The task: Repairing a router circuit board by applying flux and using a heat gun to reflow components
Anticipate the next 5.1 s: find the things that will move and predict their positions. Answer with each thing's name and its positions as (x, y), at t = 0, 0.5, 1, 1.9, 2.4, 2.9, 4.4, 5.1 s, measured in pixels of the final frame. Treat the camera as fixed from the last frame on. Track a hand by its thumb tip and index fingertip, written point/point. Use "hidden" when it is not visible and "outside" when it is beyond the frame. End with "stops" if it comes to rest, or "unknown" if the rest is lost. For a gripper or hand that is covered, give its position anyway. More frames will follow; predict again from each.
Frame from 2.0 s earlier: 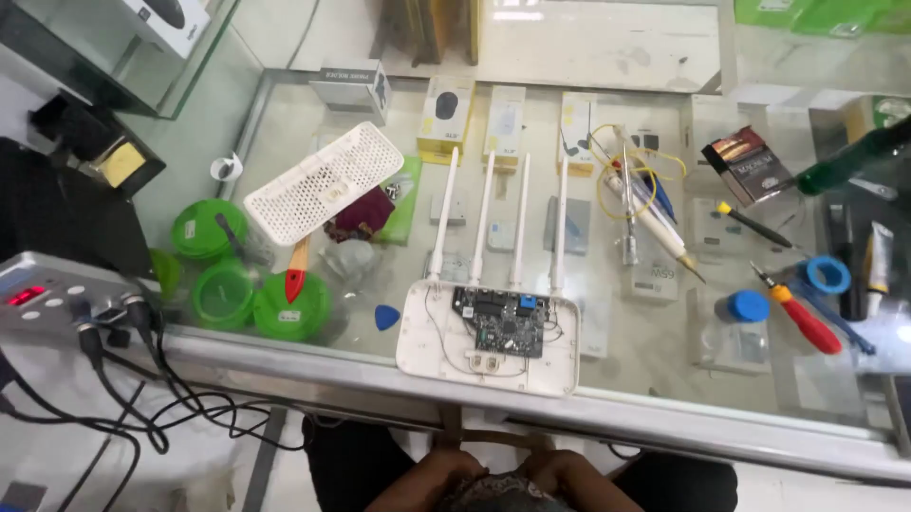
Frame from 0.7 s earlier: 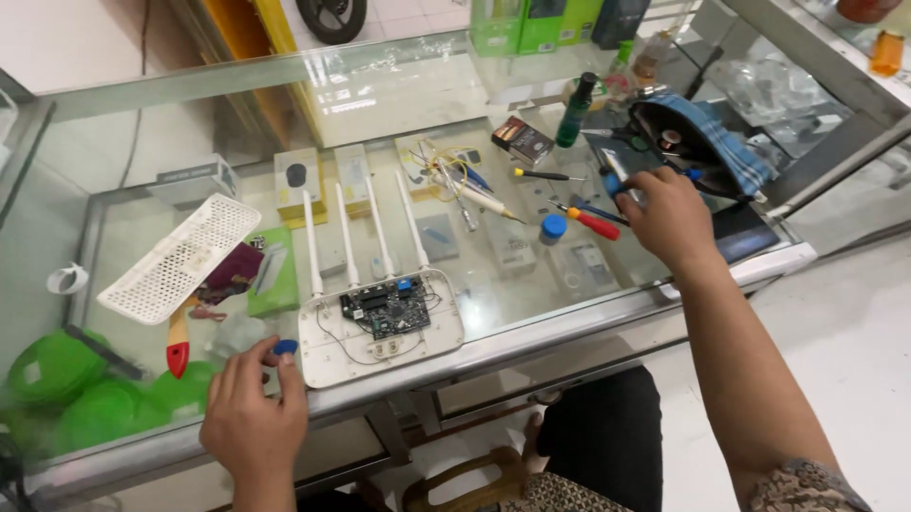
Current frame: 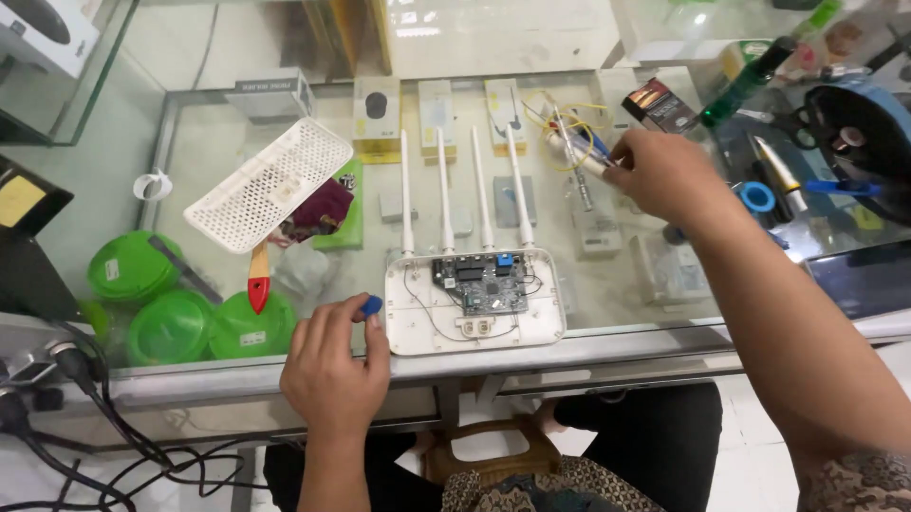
metal tweezers: hidden (647, 149) (540, 170) (553, 199) (560, 217) stops
left hand: (367, 314)/(367, 300) (367, 317)/(367, 299) (370, 311)/(369, 292) (358, 325)/(349, 300) (405, 297)/(413, 284) (438, 292)/(438, 270) (445, 313)/(464, 290) (383, 279)/(391, 262)
right hand: (606, 173)/(614, 169) (646, 167)/(656, 143) (552, 160)/(544, 157) (545, 207)/(562, 195) (544, 325)/(537, 296) (544, 322)/(539, 293) (540, 331)/(531, 290) (543, 343)/(548, 295)

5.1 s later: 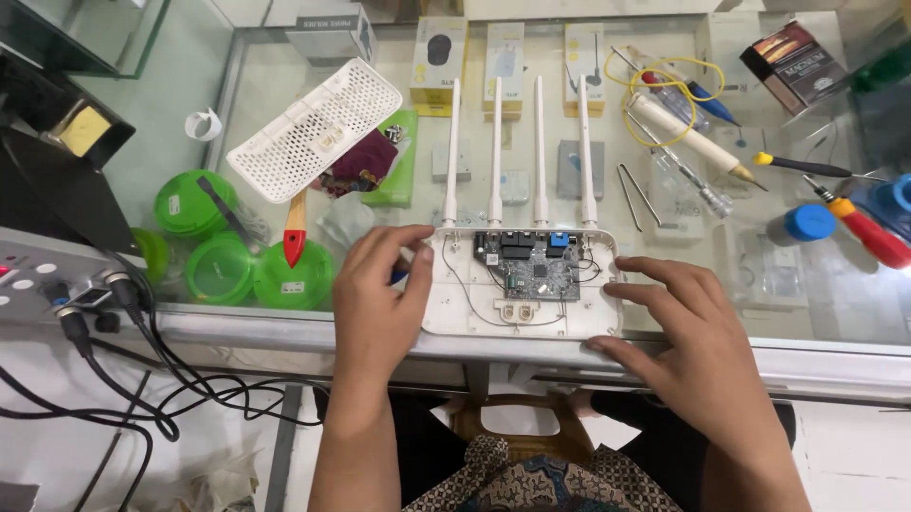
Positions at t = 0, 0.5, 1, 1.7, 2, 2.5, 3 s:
left hand: (418, 251)/(429, 232) (435, 274)/(459, 251) (430, 261)/(436, 229) (425, 254)/(418, 211) (422, 256)/(426, 219) stops
right hand: (593, 346)/(607, 292) (602, 350)/(618, 301) (606, 351)/(623, 289) (607, 356)/(622, 293) (608, 356)/(624, 293) (613, 349)/(628, 291) (613, 341)/(630, 291)

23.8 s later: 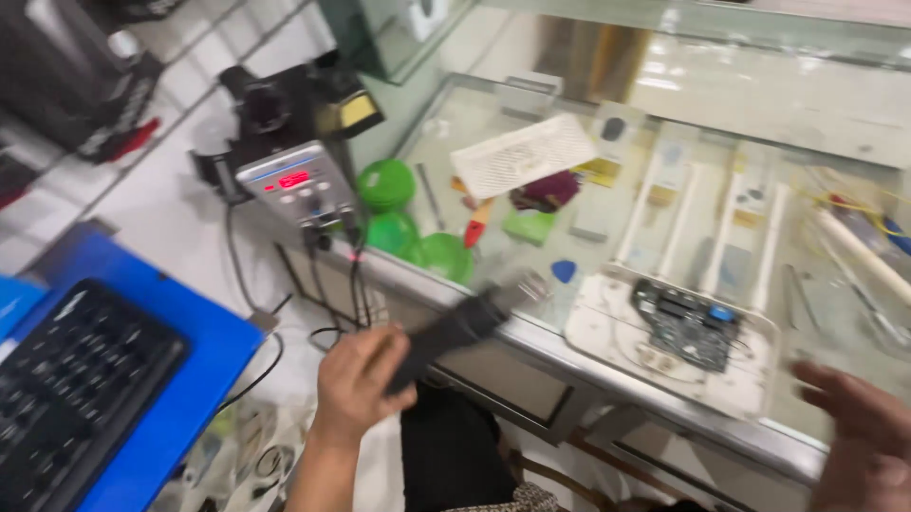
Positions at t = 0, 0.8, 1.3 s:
black heat gun handpiece: (458, 327) (614, 450) (651, 457)
left hand: (411, 376)/(395, 331) (510, 486)/(526, 423) (447, 477)/(446, 499)
right hand: (856, 437)/(823, 377) (773, 467)/(697, 376) (636, 471)/(625, 426)

